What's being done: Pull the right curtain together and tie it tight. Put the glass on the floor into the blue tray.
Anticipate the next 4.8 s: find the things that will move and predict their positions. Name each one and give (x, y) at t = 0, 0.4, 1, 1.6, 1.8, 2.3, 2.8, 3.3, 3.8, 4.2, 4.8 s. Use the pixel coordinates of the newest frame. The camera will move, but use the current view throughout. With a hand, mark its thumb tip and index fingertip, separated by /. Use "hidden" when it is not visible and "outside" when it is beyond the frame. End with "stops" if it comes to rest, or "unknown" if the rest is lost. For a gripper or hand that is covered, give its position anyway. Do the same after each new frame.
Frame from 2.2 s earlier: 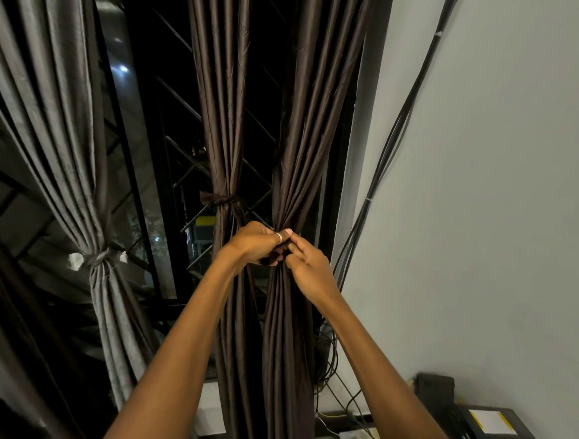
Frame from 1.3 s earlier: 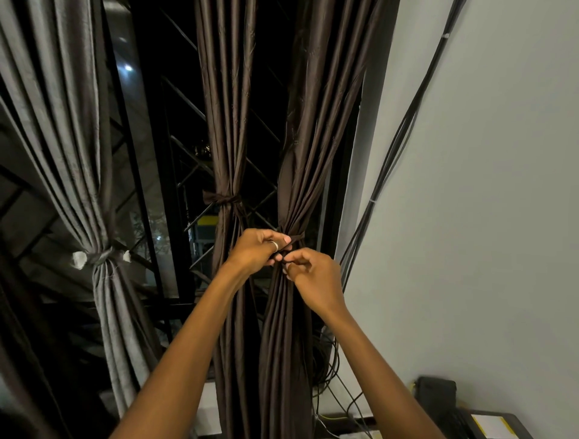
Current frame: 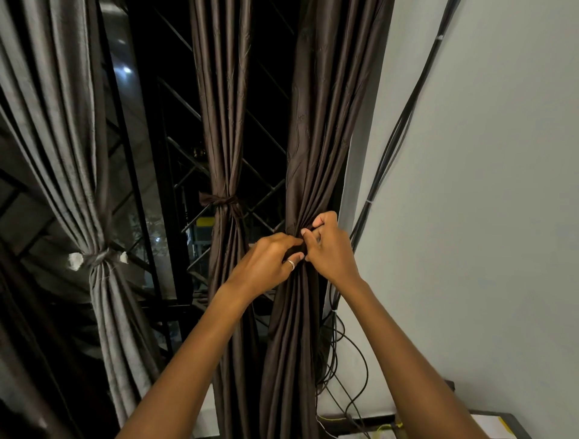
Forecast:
dark brown curtain: (301, 217) (298, 217) (297, 216) (301, 216) (301, 220) (306, 224) (311, 223) (306, 220) (283, 433) stops
brown fabric curtain tie: (301, 244) (301, 244) (298, 240) (303, 245) (297, 246) (301, 246) (305, 244) (299, 240) (308, 227) stops
left hand: (303, 254)/(302, 235) (299, 246)/(295, 240) (299, 247)/(294, 258) (300, 241)/(299, 253) (299, 250)/(303, 238) (286, 245)/(288, 245) (283, 243)/(282, 241) (281, 241)/(278, 248) (247, 259)/(232, 256) (202, 360)/(188, 363) outside
right hand: (305, 229)/(313, 228) (309, 234)/(312, 232) (308, 250)/(304, 232) (295, 257)/(297, 240) (305, 252)/(300, 238) (312, 250)/(313, 238) (327, 246)/(326, 247) (315, 244)/(317, 243) (296, 253)/(293, 261) (235, 334)/(234, 342) outside

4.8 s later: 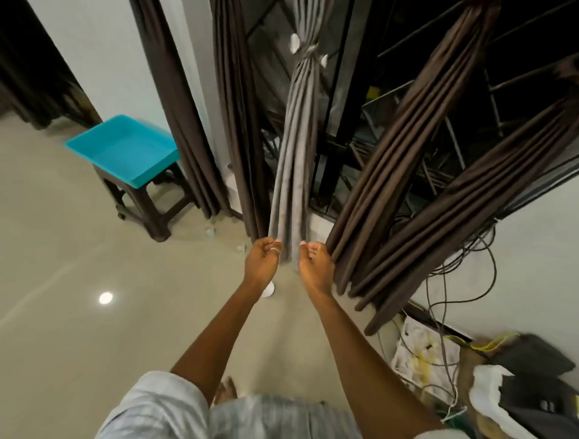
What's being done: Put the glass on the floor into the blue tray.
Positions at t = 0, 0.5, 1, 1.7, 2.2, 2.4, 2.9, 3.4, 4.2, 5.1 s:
left hand: (278, 242)/(276, 243) (215, 253)/(211, 255) (193, 233)/(188, 233) (186, 211)/(189, 211) (143, 187)/(150, 189) (142, 189)/(147, 195) (152, 190)/(153, 189) (176, 204)/(178, 210) (211, 240)/(213, 238) (231, 246)/(236, 243)
right hand: (301, 242)/(305, 247) (236, 255)/(251, 253) (209, 236)/(222, 237) (210, 201)/(212, 213) (162, 184)/(162, 186) (158, 185)/(159, 190) (173, 193)/(173, 198) (191, 207)/(190, 215) (219, 247)/(219, 250) (239, 250)/(241, 247)

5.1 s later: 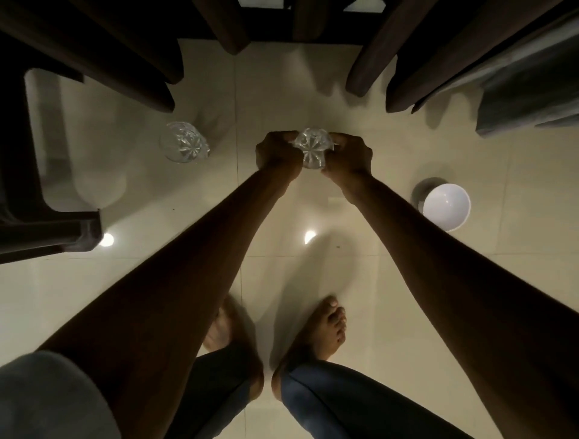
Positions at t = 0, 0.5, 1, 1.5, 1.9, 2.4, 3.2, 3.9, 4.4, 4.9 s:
clear drinking glass: (313, 147) (298, 198) hidden hidden hidden hidden hidden hidden hidden hidden
left hand: (293, 154)/(293, 132) (263, 209)/(275, 166) unknown
right hand: (326, 155)/(319, 139) (328, 204)/(324, 173) unknown

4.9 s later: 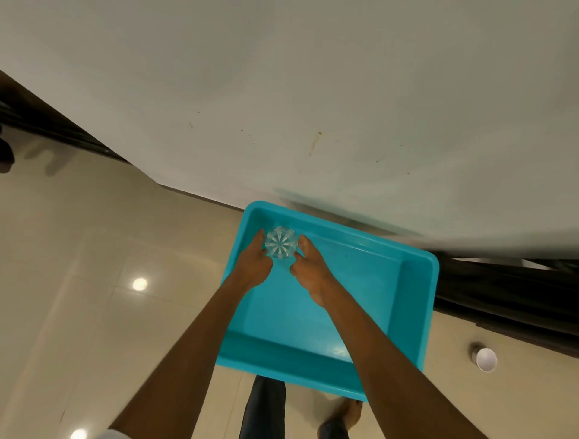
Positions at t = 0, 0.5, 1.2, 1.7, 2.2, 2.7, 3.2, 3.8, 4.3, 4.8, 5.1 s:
clear drinking glass: (387, 303) (387, 303) (387, 303) (387, 303) (387, 303) (387, 303) (387, 303) (387, 303) (405, 318) (463, 366) (535, 401)
left hand: (263, 262)/(262, 232) (277, 281)/(268, 272) (486, 438)/outside outside outside (471, 368)/(472, 370) (402, 306)/(398, 312) (390, 295)/(381, 300) (405, 320)/(399, 312) (458, 368)/(459, 362) (530, 407)/(533, 402)
right hand: (296, 272)/(293, 239) (323, 278)/(324, 262) outside/(512, 424) outside outside (507, 381)/(493, 371) (424, 329)/(428, 316) (409, 302)/(395, 302) (418, 321)/(418, 317) (480, 373)/(479, 367) (556, 409)/(553, 400)

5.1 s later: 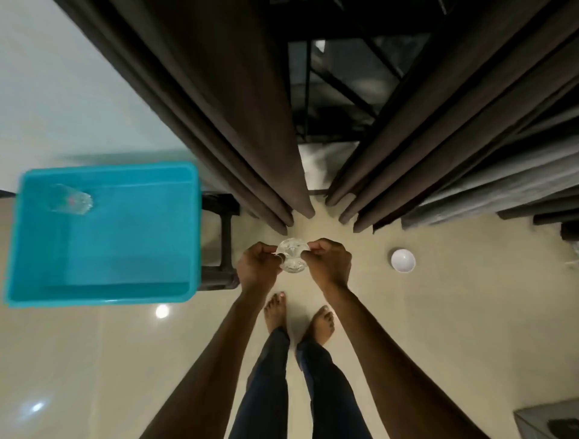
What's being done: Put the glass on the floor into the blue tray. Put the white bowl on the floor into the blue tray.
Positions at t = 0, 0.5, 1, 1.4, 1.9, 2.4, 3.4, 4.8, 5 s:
clear drinking glass: (292, 254) (244, 269) (150, 253) (87, 221) (100, 203) (119, 198) stops
left hand: (280, 260)/(279, 254) (223, 276)/(222, 269) (124, 258)/(124, 252) (68, 248)/(66, 221) (88, 222)/(81, 199) (107, 213)/(99, 194) (85, 208)/(80, 193) (376, 297)/(360, 264) (399, 277)/(382, 251)
right hand: (304, 253)/(307, 248) (257, 275)/(257, 263) (152, 247)/(160, 238) (82, 236)/(94, 215) (100, 216)/(102, 201) (116, 203)/(121, 194) (87, 209)/(110, 194) (419, 308)/(423, 288) (445, 285)/(447, 269)

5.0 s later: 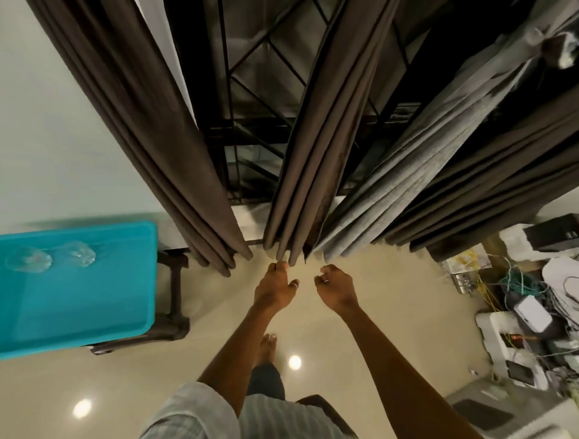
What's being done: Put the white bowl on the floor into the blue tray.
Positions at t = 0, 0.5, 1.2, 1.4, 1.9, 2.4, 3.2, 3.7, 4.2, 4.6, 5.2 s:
small white bowl: (329, 291) (329, 291) (329, 291) (329, 291) (329, 291) (328, 292) (354, 285) (377, 287) (363, 297) (316, 324) (182, 381)
left hand: (296, 279)/(287, 266) (336, 282)/(322, 271) (378, 293)/(363, 289) (362, 292)/(350, 291) (331, 295)/(322, 295) (328, 293)/(323, 295) (349, 294)/(341, 284) (374, 304)/(370, 284) (362, 316)/(357, 298) (315, 345)/(300, 332) (173, 404)/(159, 401)
right hand: (318, 278)/(321, 271) (363, 276)/(360, 269) (399, 281)/(393, 277) (379, 283)/(373, 280) (348, 291)/(344, 288) (336, 291)/(334, 286) (363, 284)/(357, 274) (392, 284)/(380, 272) (377, 287)/(363, 277) (332, 313)/(316, 304) (195, 370)/(187, 353)

